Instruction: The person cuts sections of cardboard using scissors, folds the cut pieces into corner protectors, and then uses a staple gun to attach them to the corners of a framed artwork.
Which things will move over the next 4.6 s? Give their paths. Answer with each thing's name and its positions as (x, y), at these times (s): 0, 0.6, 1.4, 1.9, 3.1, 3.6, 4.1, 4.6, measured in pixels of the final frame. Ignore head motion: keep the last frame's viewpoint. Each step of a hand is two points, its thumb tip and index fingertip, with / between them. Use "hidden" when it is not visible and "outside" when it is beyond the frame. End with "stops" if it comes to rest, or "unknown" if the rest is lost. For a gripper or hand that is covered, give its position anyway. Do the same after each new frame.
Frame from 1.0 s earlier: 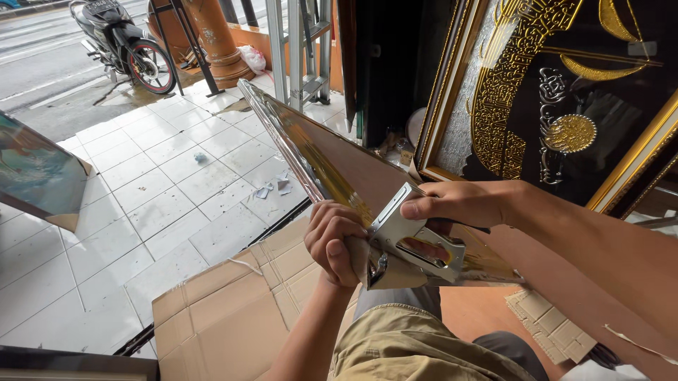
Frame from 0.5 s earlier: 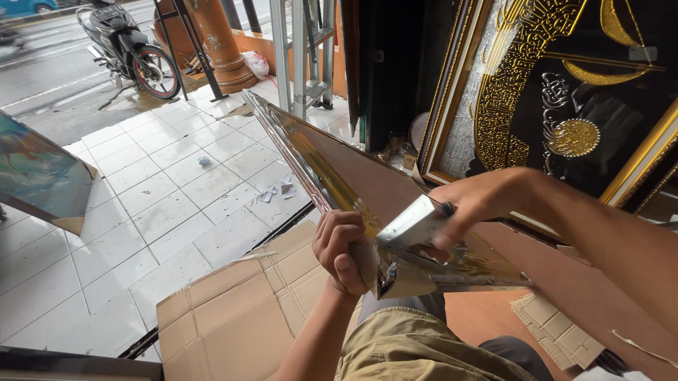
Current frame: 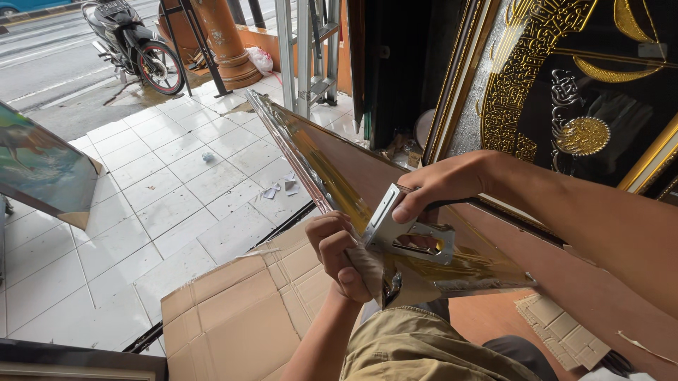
gold-framed rose painting: (371, 196) (366, 197) (493, 118) (525, 107) (639, 117) (613, 140) (590, 139) (588, 132)
metal staple gun with yellow handle: (408, 228) (410, 232) outside outside (527, 228) (485, 282) (494, 294) (494, 294)
creased cardboard strip: (561, 332) (561, 332) (561, 332) (561, 332) (561, 332) (561, 332) (555, 315) (546, 315)
folded cardboard corner protector: (398, 282) (403, 289) (662, 126) outside hidden hidden hidden hidden
left hand: (344, 283)/(355, 255) (350, 293)/(364, 261) (632, 90)/(605, 96) (485, 13)/outside (478, 44)/(481, 49) (478, 68)/(485, 59) (470, 78)/(479, 84) (469, 78)/(478, 82)
right hand: (392, 236)/(411, 243) (392, 225)/(424, 232) (605, 160)/(645, 114) outside (515, 233)/(521, 229) (490, 289)/(493, 286) (509, 308)/(532, 286) (518, 317)/(534, 296)

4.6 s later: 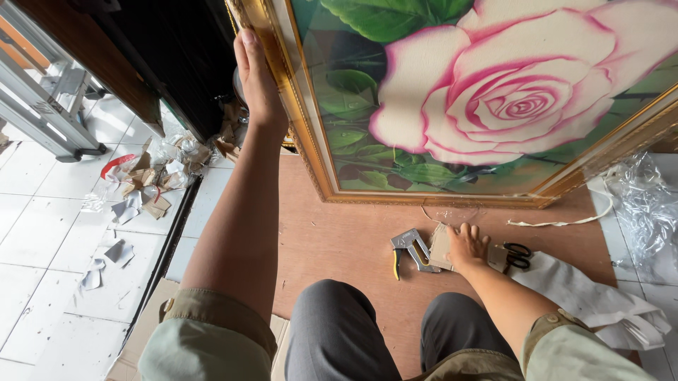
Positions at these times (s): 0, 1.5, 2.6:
gold-framed rose painting: (471, 95) outside outside
creased cardboard strip: (464, 251) outside outside
left hand: (241, 24)/(263, 23) outside outside
right hand: (441, 262)/(446, 232) outside outside

